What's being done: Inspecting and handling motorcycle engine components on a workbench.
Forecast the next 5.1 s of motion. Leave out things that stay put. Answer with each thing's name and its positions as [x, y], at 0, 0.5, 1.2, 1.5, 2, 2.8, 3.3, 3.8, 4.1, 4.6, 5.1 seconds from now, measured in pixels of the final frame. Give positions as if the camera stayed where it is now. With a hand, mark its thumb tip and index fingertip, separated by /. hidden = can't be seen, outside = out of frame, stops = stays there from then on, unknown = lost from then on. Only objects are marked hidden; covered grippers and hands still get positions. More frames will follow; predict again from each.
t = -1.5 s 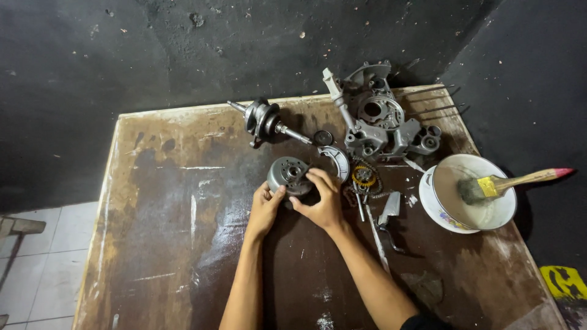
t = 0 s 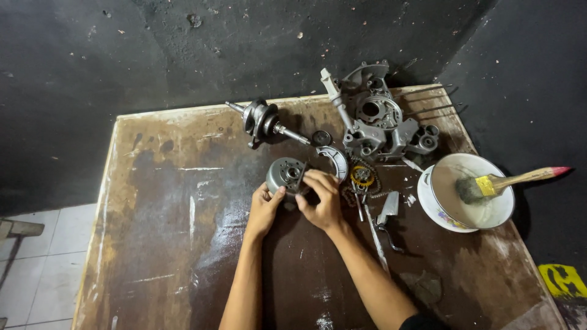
left hand: [284, 188]/[286, 184] [283, 187]/[286, 182] [285, 188]/[286, 183] [285, 188]/[286, 184] [285, 187]/[287, 182] [291, 194]/[289, 184] [293, 195]/[291, 187] [280, 186]/[280, 186] [289, 191]/[287, 180] [280, 186]/[281, 180] [279, 185]/[288, 182]
right hand: [298, 193]/[305, 176] [291, 202]/[297, 185] [300, 187]/[308, 175] [298, 190]/[307, 177] [295, 197]/[302, 182] [301, 195]/[306, 183] [303, 187]/[309, 177] [297, 200]/[300, 185] [301, 194]/[304, 179] [295, 194]/[307, 173] [300, 191]/[308, 174]

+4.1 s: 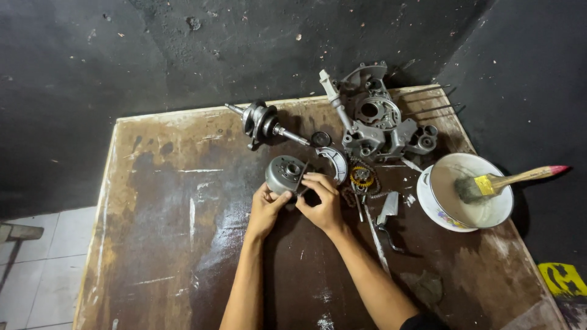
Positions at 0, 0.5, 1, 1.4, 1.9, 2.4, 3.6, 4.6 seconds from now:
right hand: [301, 195]/[304, 181] [295, 195]/[306, 174] [300, 192]/[307, 175] [298, 195]/[305, 179] [303, 191]/[305, 184] [299, 195]/[302, 184] [302, 190]/[308, 179] [292, 205]/[298, 187]

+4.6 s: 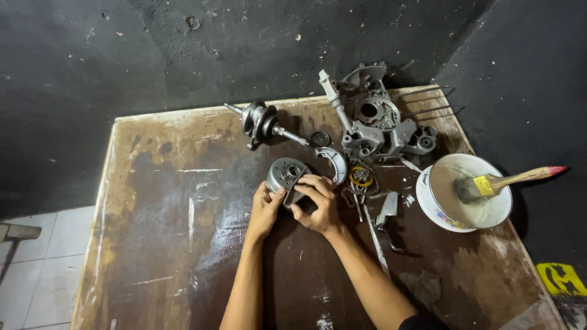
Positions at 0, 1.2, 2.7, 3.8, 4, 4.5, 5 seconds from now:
thin dark metal file: [295, 186] [297, 188] [301, 182] [302, 179] [305, 173] [304, 179] [307, 172]
left hand: [283, 188]/[283, 185] [284, 189]/[285, 185] [282, 188]/[283, 182] [292, 196]/[288, 182] [273, 184]/[287, 183] [291, 197]/[290, 185] [296, 198]/[292, 184]
right hand: [292, 204]/[299, 187] [298, 197]/[301, 188] [301, 190]/[305, 179] [300, 194]/[304, 180] [301, 186]/[307, 172] [300, 194]/[308, 178] [299, 192]/[311, 172]

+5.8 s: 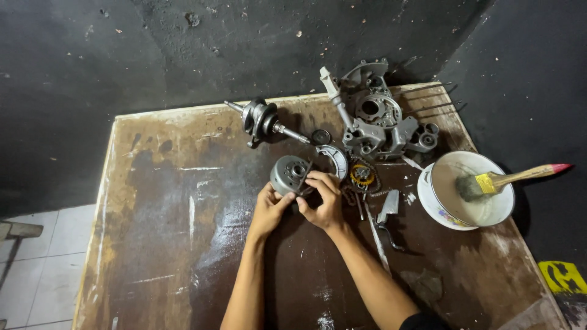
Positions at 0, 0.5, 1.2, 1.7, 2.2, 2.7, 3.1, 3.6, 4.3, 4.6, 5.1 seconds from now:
left hand: [293, 194]/[289, 180] [282, 186]/[290, 181] [288, 189]/[292, 185] [274, 184]/[289, 185] [287, 187]/[288, 180] [290, 191]/[292, 185] [289, 191]/[291, 185] [283, 188]/[284, 178] [291, 191]/[291, 181] [294, 193]/[293, 185] [295, 194]/[295, 185]
right hand: [298, 197]/[307, 182] [300, 186]/[308, 173] [301, 186]/[311, 171] [301, 185]/[310, 171] [294, 197]/[300, 181] [304, 185]/[309, 176] [301, 188]/[305, 179] [298, 189]/[310, 171] [302, 189]/[306, 178] [299, 194]/[310, 176] [299, 194]/[307, 176]

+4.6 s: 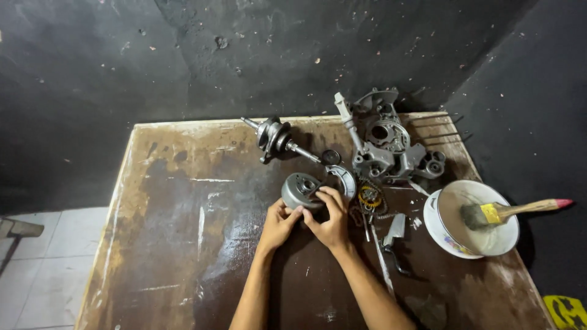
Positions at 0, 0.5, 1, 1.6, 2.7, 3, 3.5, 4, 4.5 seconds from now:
right hand: [307, 212]/[319, 194] [308, 211]/[317, 194] [305, 208]/[315, 194] [304, 212]/[308, 198] [312, 199]/[320, 187] [311, 201]/[317, 189] [306, 212]/[308, 198] [313, 200]/[319, 187] [310, 205]/[310, 196]

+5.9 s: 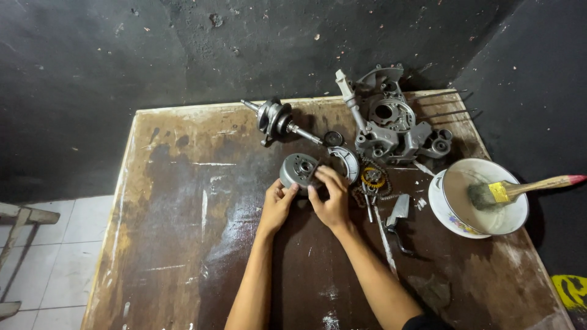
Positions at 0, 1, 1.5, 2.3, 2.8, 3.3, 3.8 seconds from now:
right hand: [311, 185]/[319, 171] [301, 191]/[317, 175] [299, 195]/[313, 180] [304, 196]/[311, 178] [313, 192]/[316, 177] [314, 184]/[319, 174] [308, 197]/[312, 180]

